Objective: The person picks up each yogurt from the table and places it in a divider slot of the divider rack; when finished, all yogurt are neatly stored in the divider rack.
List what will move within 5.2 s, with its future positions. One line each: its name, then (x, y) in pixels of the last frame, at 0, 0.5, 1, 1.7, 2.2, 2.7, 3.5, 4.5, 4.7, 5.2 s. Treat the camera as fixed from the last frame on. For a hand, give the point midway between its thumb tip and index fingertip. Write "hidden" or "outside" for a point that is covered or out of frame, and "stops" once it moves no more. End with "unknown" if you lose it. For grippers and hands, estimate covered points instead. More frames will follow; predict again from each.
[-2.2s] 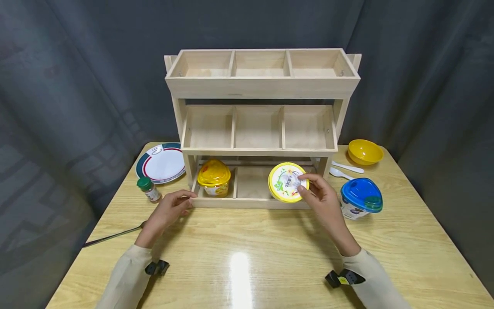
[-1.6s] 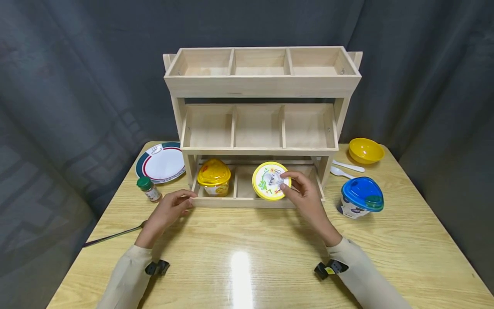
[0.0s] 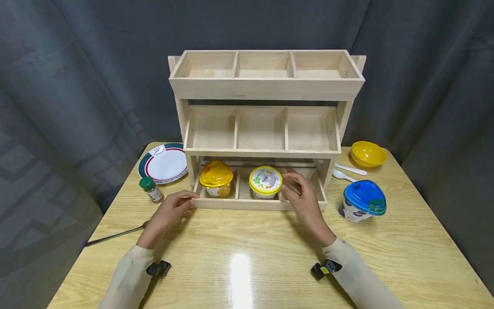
right hand: (286, 183) (305, 183) (324, 182) (353, 189) (369, 191) (383, 194) (395, 201) (387, 203) stops

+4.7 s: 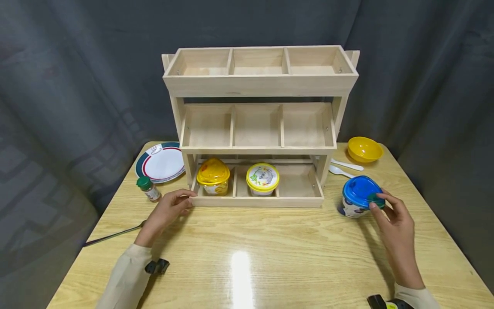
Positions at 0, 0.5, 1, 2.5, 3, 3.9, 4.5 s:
yogurt cup with blue lid: (361, 197) (361, 197) (363, 195) (356, 184) (349, 182) (326, 177) (307, 175)
right hand: (382, 198) (381, 200) (384, 199) (380, 190) (373, 189) (347, 181) (326, 180)

